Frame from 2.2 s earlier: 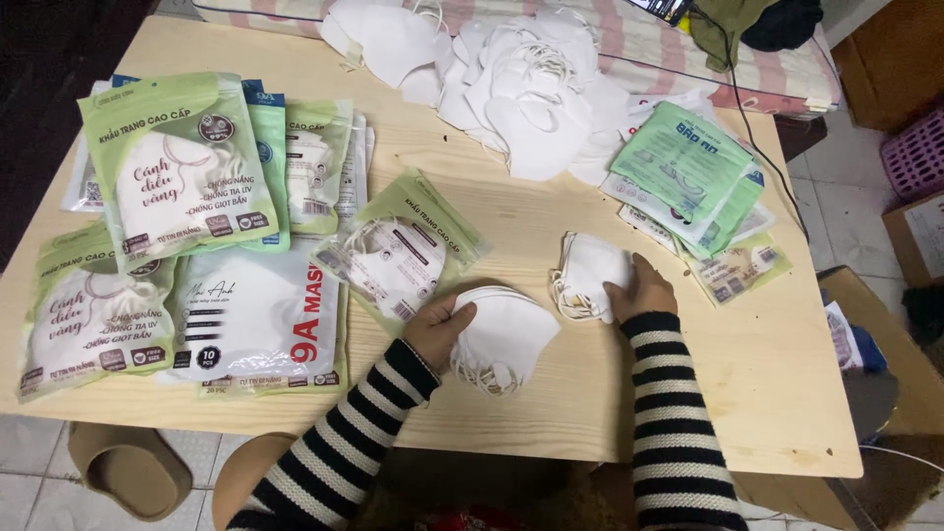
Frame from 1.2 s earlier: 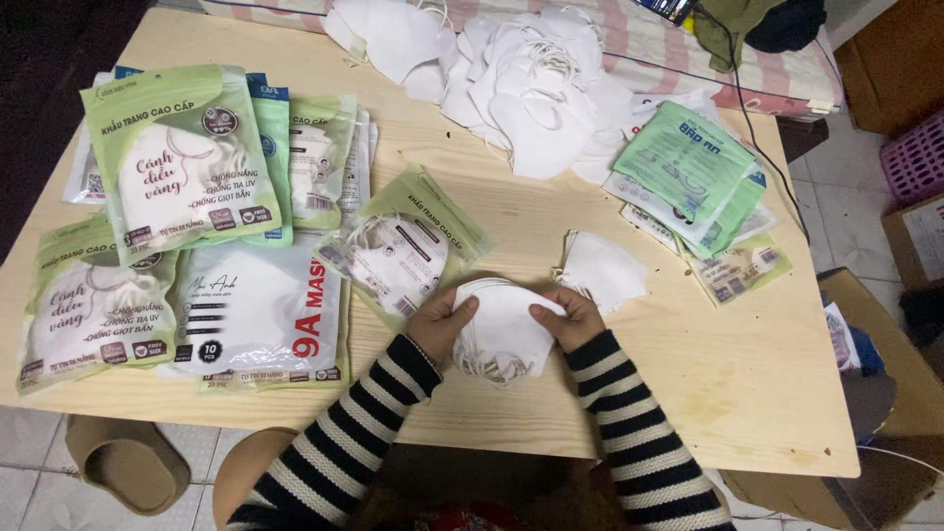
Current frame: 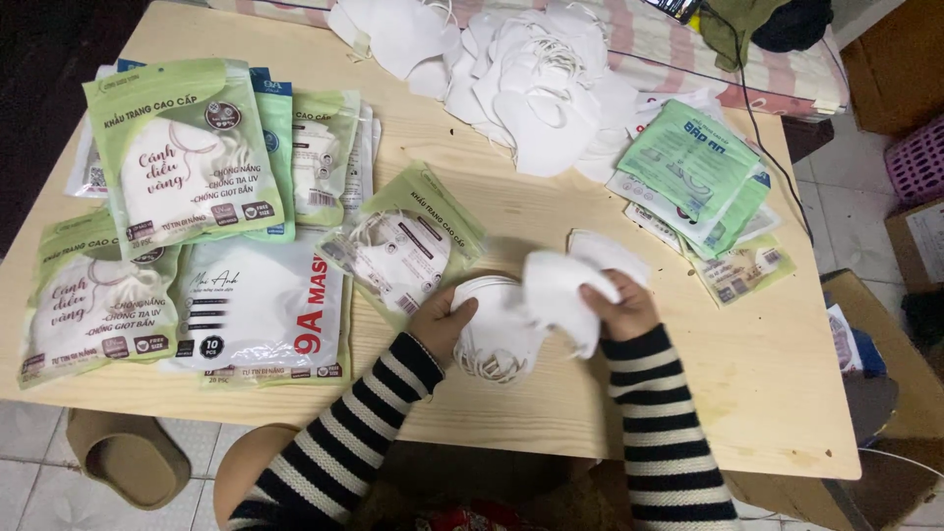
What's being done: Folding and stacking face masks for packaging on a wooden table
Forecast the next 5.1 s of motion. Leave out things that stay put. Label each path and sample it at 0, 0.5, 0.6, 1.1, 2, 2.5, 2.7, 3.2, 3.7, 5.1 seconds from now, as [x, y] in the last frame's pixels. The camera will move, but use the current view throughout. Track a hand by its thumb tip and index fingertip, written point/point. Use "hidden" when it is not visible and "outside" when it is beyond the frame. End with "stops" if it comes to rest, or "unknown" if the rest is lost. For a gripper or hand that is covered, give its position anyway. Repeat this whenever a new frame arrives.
white folded mask: [565, 296] [508, 320] hidden hidden hidden hidden hidden hidden hidden hidden
white folded mask: [608, 257] [608, 257] [608, 257] [598, 267] [509, 321] hidden hidden hidden hidden hidden
white folded mask: hidden hidden hidden hidden [604, 265] [599, 264] [600, 265] [567, 274] [501, 315] hidden
left hand: [478, 292]/[483, 284] [493, 297]/[495, 283] [484, 304]/[485, 288] [483, 307]/[502, 273] [485, 292]/[495, 300] [482, 305]/[481, 302] [486, 304]/[479, 306] [467, 294]/[476, 278] [463, 285]/[473, 278] [474, 299]/[482, 291]
right hand: [582, 284]/[590, 280] [531, 308]/[540, 308] [550, 283]/[557, 280] [607, 280]/[642, 251] [529, 323]/[536, 310] [595, 286]/[608, 272] [600, 284]/[604, 276] [582, 293]/[579, 280] [515, 333]/[513, 330] [619, 279]/[620, 276]

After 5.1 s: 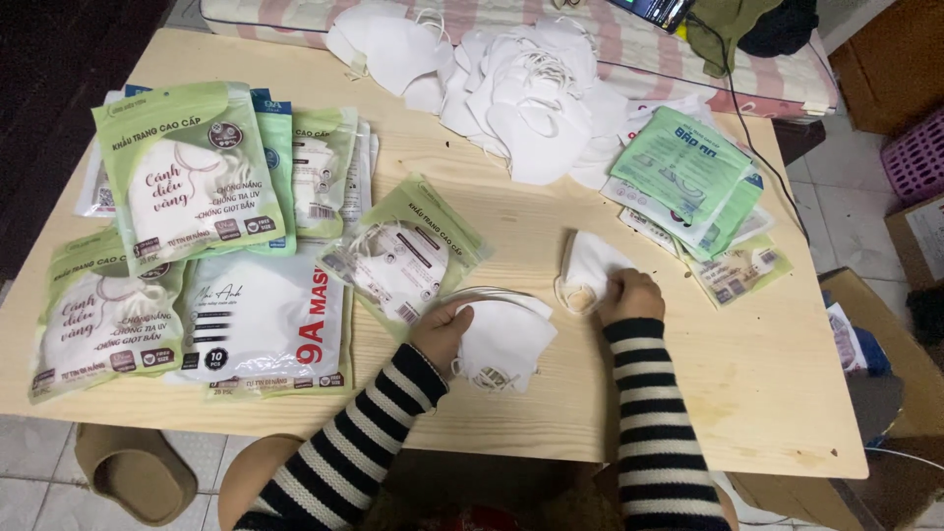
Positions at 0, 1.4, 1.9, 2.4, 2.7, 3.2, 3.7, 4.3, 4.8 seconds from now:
stack of white masks: [503, 338] [496, 334] [499, 340] [496, 346] [501, 349] [547, 321] [593, 288] stops
bundle of white masks: hidden hidden hidden hidden hidden [463, 295] [497, 332] [490, 331] [511, 352]
white folded mask: hidden [595, 266] [571, 285] [499, 329] hidden hidden hidden hidden hidden
white folded mask: hidden hidden hidden hidden hidden hidden [574, 301] [570, 312] [519, 352]
left hand: [471, 308]/[480, 300] [474, 308]/[477, 295] [473, 312]/[481, 283] [482, 311]/[483, 305] [468, 298]/[474, 288] [429, 272]/[439, 260] [468, 295]/[479, 298] [466, 299]/[475, 300] [488, 311]/[502, 316]
right hand: [615, 285]/[616, 281] [602, 287]/[605, 280] [605, 291]/[604, 284] [523, 344]/[518, 337] [560, 312]/[549, 301] [517, 344]/[511, 313] [570, 300]/[585, 259] [597, 290]/[600, 284] [535, 326]/[537, 323]

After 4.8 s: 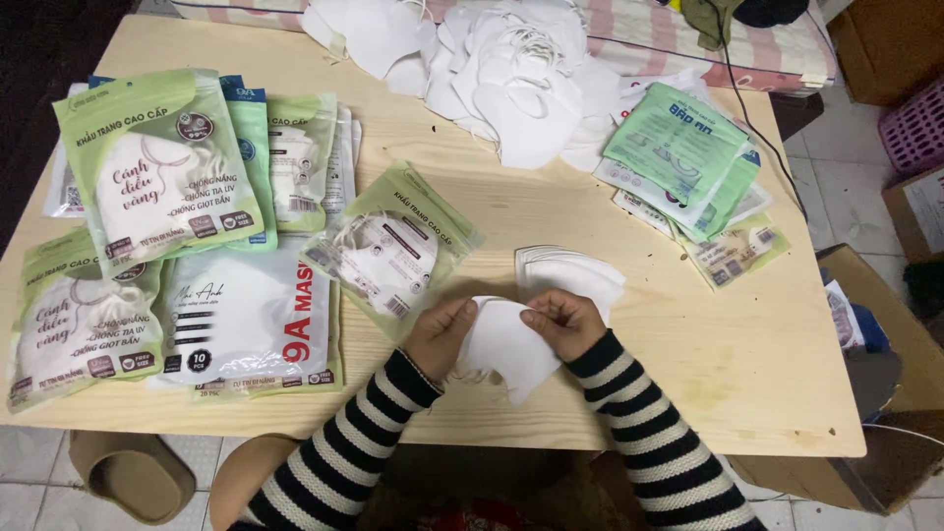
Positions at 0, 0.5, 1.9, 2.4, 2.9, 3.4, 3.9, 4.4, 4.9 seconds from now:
bundle of white masks: [499, 342] [501, 344] [478, 326] [498, 341] [496, 344] [494, 339] [488, 332] [497, 337] [495, 335]
white folded mask: hidden [573, 282] [532, 353] [505, 340] [502, 343] hidden hidden hidden hidden
white folded mask: hidden hidden hidden hidden hidden [562, 287] [568, 280] [504, 334] hidden
left hand: [473, 301]/[489, 305] [487, 307]/[502, 318] [459, 295]/[472, 300] [469, 294]/[487, 304] [483, 307]/[491, 319] [473, 303]/[486, 306] [465, 288]/[475, 291] [466, 289]/[480, 298] [469, 296]/[481, 304]
right hand: [524, 315]/[526, 311] [524, 311]/[527, 304] [536, 326]/[537, 320] [523, 316]/[526, 312] [515, 319]/[520, 314] [568, 289]/[581, 258] [599, 269]/[604, 261] [524, 313]/[526, 310] [569, 269]/[587, 256]

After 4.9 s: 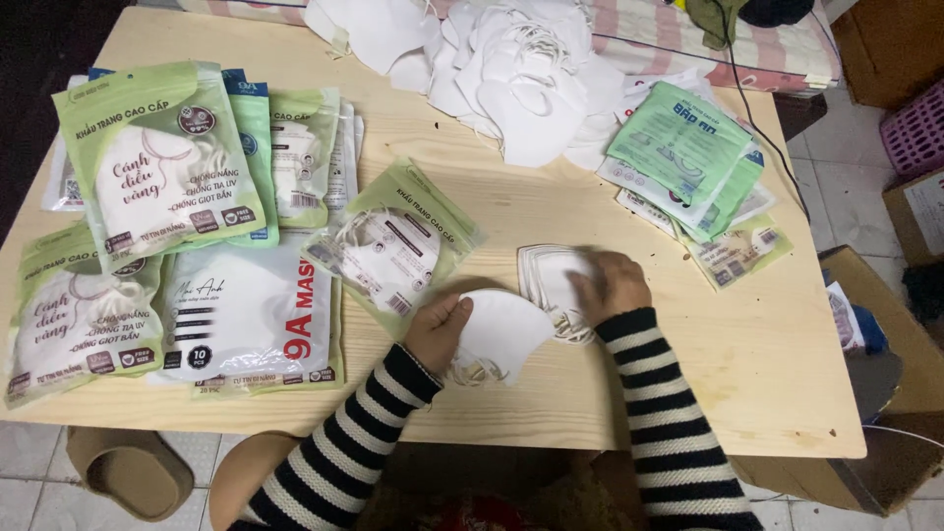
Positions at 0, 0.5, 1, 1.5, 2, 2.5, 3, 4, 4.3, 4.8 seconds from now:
bundle of white masks: [497, 333] [495, 334] [481, 328] [500, 339] [500, 336] [491, 333] [477, 329] [478, 330] [496, 336] [497, 337]
white folded mask: [563, 283] [564, 284] [550, 312] [506, 337] hidden hidden hidden hidden hidden hidden
white folded mask: hidden hidden hidden hidden [564, 283] [576, 281] [530, 323] hidden hidden hidden
white folded mask: hidden hidden hidden hidden hidden hidden hidden [539, 314] [500, 331] hidden
right hand: [571, 268]/[589, 255] [572, 286]/[594, 259] [567, 302]/[571, 290] [516, 319]/[523, 317] [570, 283]/[589, 251] [600, 262]/[609, 256] [556, 291]/[562, 275] [561, 288]/[569, 278] [520, 308]/[524, 300] [567, 280]/[596, 246]

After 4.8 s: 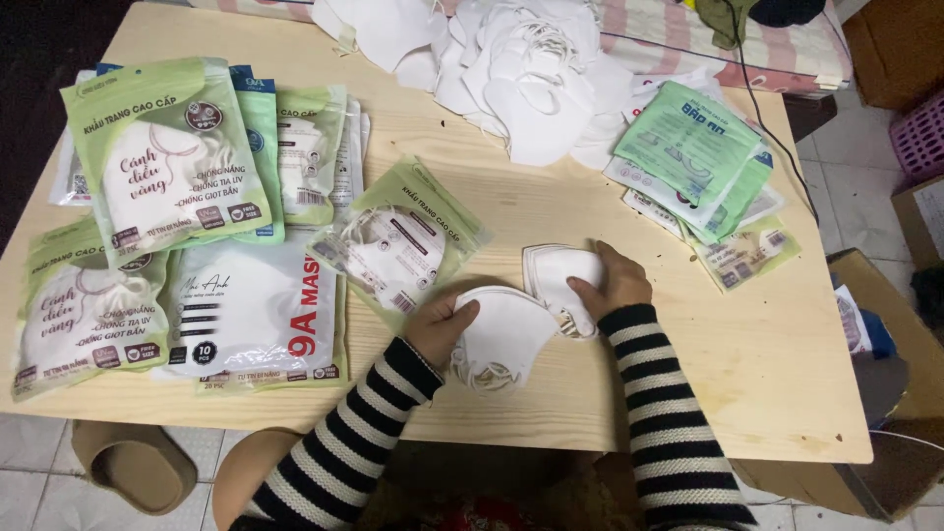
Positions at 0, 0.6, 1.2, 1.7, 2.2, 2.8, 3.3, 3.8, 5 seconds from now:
white folded mask: [565, 280] [583, 276] [506, 327] hidden hidden hidden hidden hidden hidden
white folded mask: hidden hidden hidden [563, 277] [561, 277] [593, 286] [507, 323] hidden hidden
white folded mask: hidden hidden hidden hidden hidden hidden hidden [555, 283] [515, 331]
left hand: [477, 298]/[486, 299] [473, 285]/[472, 275] [481, 287]/[489, 282] [468, 301]/[469, 271] [475, 311]/[495, 300] [472, 302]/[478, 293] [463, 280]/[480, 294] [465, 291]/[474, 298] [489, 301]/[500, 290]
right hand: [572, 279]/[601, 244] [618, 257]/[626, 253] [526, 305]/[533, 302] [567, 281]/[593, 243] [569, 286]/[597, 247] [635, 270]/[644, 260] [542, 294]/[548, 287] [599, 269]/[603, 265] [568, 284]/[587, 262]

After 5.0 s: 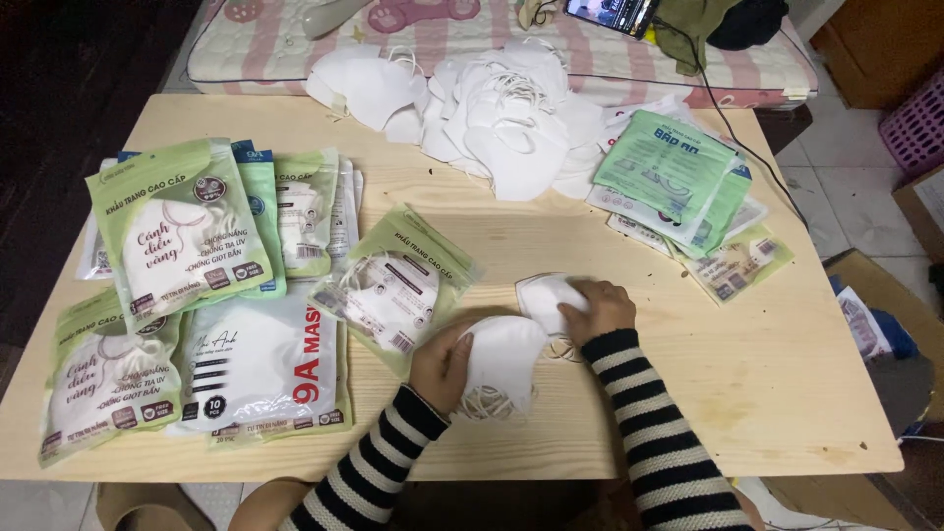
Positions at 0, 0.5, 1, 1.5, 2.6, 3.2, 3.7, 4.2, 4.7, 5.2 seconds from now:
bundle of white masks: [499, 363] [480, 359] [492, 361] [495, 363] [495, 360] [484, 362] [494, 363] [492, 359] [477, 341] [486, 351]
white folded mask: [549, 302] [534, 332] [496, 354] hidden hidden hidden hidden hidden hidden hidden
white folded mask: hidden [564, 290] [564, 290] [551, 302] [496, 352] [531, 328] [495, 358] hidden hidden hidden
left hand: [475, 329]/[487, 318] [452, 326]/[462, 323] [468, 329]/[477, 328] [464, 331]/[472, 334] [454, 316]/[471, 323] [456, 319]/[467, 327] [472, 340]/[449, 302] [464, 330]/[473, 320] [437, 320]/[440, 308] [460, 330]/[466, 317]
right hand: [560, 307]/[577, 284] [541, 326]/[551, 291] [499, 351]/[511, 316] [562, 298]/[588, 263] [513, 346]/[521, 318] [569, 300]/[577, 300] [517, 328]/[525, 322] [536, 313]/[535, 305] [497, 354]/[502, 312] [586, 307]/[595, 279]

